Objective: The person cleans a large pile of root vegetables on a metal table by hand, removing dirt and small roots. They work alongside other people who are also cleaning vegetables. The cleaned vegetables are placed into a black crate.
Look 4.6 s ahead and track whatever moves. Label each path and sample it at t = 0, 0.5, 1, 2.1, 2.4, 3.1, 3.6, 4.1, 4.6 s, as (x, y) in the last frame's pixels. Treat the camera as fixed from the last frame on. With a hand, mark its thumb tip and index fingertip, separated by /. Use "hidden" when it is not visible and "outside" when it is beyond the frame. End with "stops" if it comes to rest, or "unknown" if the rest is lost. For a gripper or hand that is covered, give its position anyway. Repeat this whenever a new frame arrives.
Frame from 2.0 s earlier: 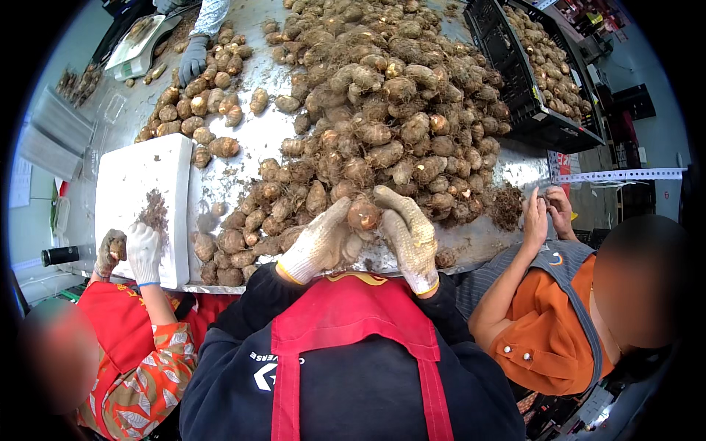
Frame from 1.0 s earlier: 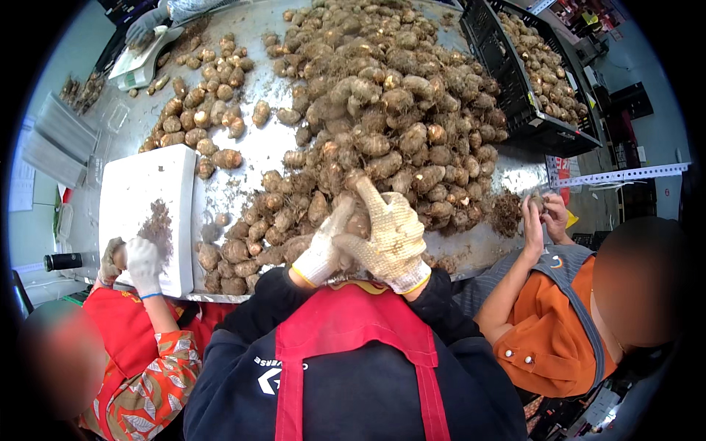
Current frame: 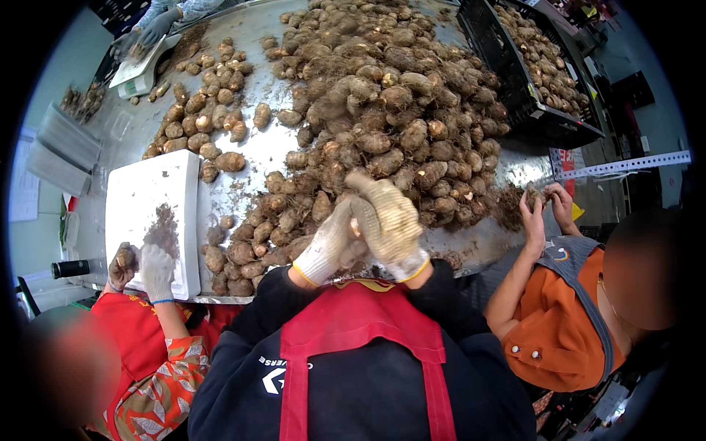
brown taro root: (357, 226) (367, 238) (360, 236) (349, 230) (342, 209) (345, 204) (347, 206) (350, 208) (352, 209)
left hand: (360, 215)/(363, 210) (360, 219)/(368, 223) (352, 218)/(358, 222) (348, 210)/(348, 205) (317, 186)/(357, 199) (354, 220)/(337, 184) (340, 225)/(337, 194) (347, 220)/(349, 187) (357, 228)/(346, 189)
right hand: (361, 200)/(355, 183) (369, 181)/(364, 174) (359, 213)/(358, 214) (355, 218)/(356, 209) (392, 203)/(389, 201) (378, 210)/(373, 195) (340, 212)/(348, 208) (350, 219)/(358, 209) (377, 217)/(382, 195)

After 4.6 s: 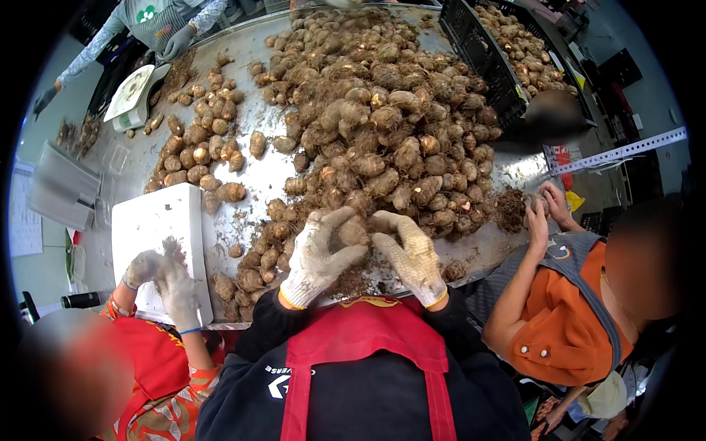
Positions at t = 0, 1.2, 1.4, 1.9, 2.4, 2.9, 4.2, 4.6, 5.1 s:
brown taro root: (353, 232) (355, 253) (353, 252) (356, 258) (332, 245) (224, 174) hidden hidden hidden
brown taro root: hidden hidden hidden hidden (408, 260) (405, 262) hidden (363, 249) (352, 244)
left hand: (359, 249)/(346, 213) (360, 272)/(352, 233) (359, 271)/(349, 233) (359, 279)/(352, 238) (338, 254)/(330, 230) (222, 159)/(227, 156) (356, 243)/(360, 231) (364, 250)/(365, 235) (333, 220)/(356, 231)
right hand: (378, 237)/(381, 215) (368, 249)/(357, 238) (372, 248)/(362, 237) (372, 256)/(360, 243) (415, 242)/(406, 240) (406, 273)/(414, 253) (372, 249)/(372, 240) (374, 243)/(370, 245) (390, 248)/(396, 242)

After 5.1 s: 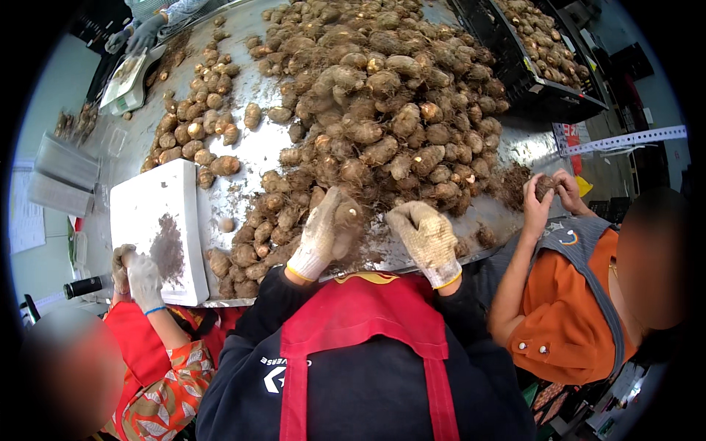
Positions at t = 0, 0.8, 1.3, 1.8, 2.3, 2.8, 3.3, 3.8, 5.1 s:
brown taro root: (347, 217) hidden hidden hidden (309, 212) (322, 216) (334, 221) (321, 217) (313, 214)
left hand: (327, 192)/(352, 204) (347, 211)/(349, 188) (313, 206)/(312, 182) (316, 218)/(325, 222) (279, 196)/(311, 201) (307, 205)/(311, 201) (315, 208)/(321, 208) (297, 205)/(316, 200) (312, 230)/(305, 202)
right hand: (387, 222)/(394, 216) (360, 213)/(361, 198) (329, 180)/(329, 202) (337, 222)/(324, 206) (325, 187)/(321, 198) (323, 205)/(314, 190) (325, 197)/(317, 191) (332, 226)/(315, 195) (332, 212)/(326, 193)

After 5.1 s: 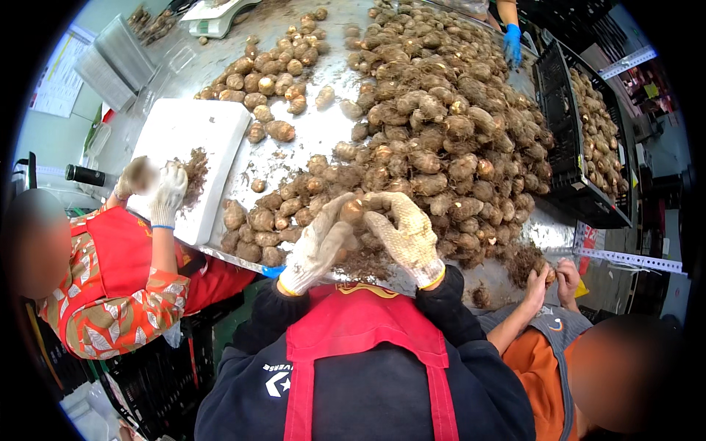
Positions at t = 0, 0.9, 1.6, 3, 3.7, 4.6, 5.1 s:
brown taro root: (353, 212) (358, 221) (357, 217) (357, 208) (363, 210) (349, 227) hidden
left hand: (345, 226)/(349, 198) (351, 231)/(353, 205) (348, 225)/(356, 206) (342, 214)/(356, 208) (363, 230)/(358, 201) (340, 226)/(349, 232) (273, 83)/(284, 82)
right hand: (371, 217)/(373, 198) (366, 218)/(361, 205) (370, 218)/(362, 205) (374, 219)/(376, 191) (378, 209)/(370, 202) (368, 232)/(372, 215) (392, 255)/(392, 244)

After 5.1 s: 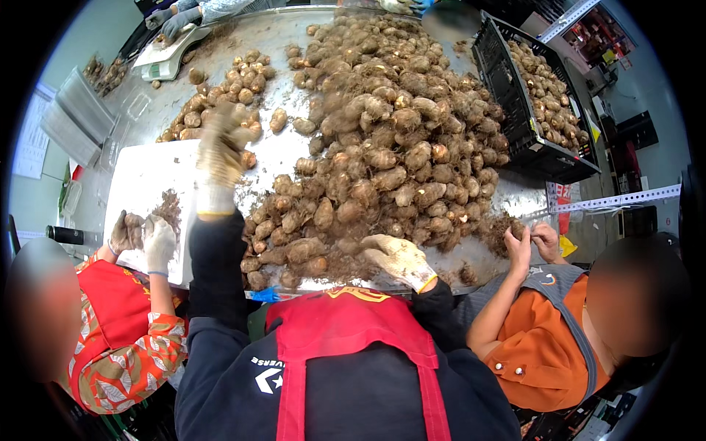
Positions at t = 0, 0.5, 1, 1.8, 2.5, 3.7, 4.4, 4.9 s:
large hairy taro root: hidden hidden hidden (397, 185) (347, 222) (346, 232) (350, 219) (353, 210)
left hand: (228, 114)/(238, 111) (298, 225)/(304, 220) (311, 233)/(313, 227) (326, 231)/(326, 213) (348, 239)/(341, 207) (333, 216)/(344, 216) (334, 236)/(336, 218) (353, 212)/(344, 211)
right hand: (370, 254)/(368, 244) (376, 258)/(380, 252) (383, 196)/(385, 185) (407, 184)/(406, 163) (348, 233)/(358, 192) (371, 222)/(369, 214) (342, 225)/(338, 203) (342, 191)/(331, 199)

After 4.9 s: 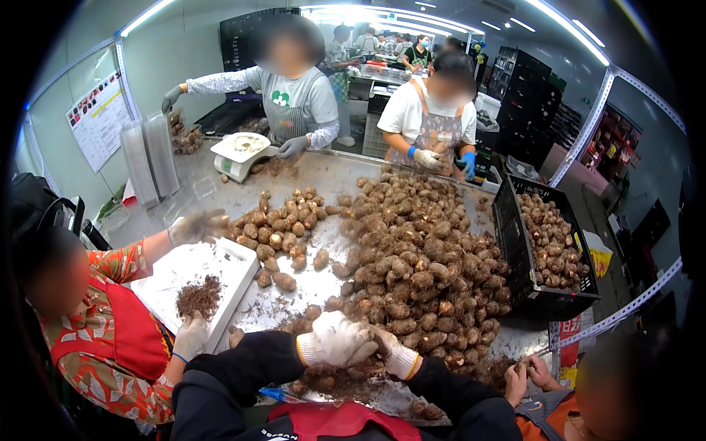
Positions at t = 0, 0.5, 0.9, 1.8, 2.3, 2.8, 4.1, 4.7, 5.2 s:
large hairy taro root: (370, 344) (355, 340) (355, 339) (354, 337) (355, 343) (370, 353) (356, 339) (365, 348) (373, 353)
left hand: (370, 344)/(363, 343) (355, 336)/(361, 332) (355, 359)/(363, 345) (339, 322)/(350, 319) (339, 343)/(345, 321) (359, 344)/(356, 333) (349, 339)/(355, 331) (350, 340)/(356, 342) (357, 347)/(360, 340)
right hand: (364, 328)/(353, 332) (353, 336)/(351, 309) (348, 384)/(324, 356) (346, 341)/(357, 307) (347, 345)/(358, 316) (370, 331)/(358, 334) (363, 326)/(362, 306) (391, 335)/(370, 321) (391, 333)/(361, 330)

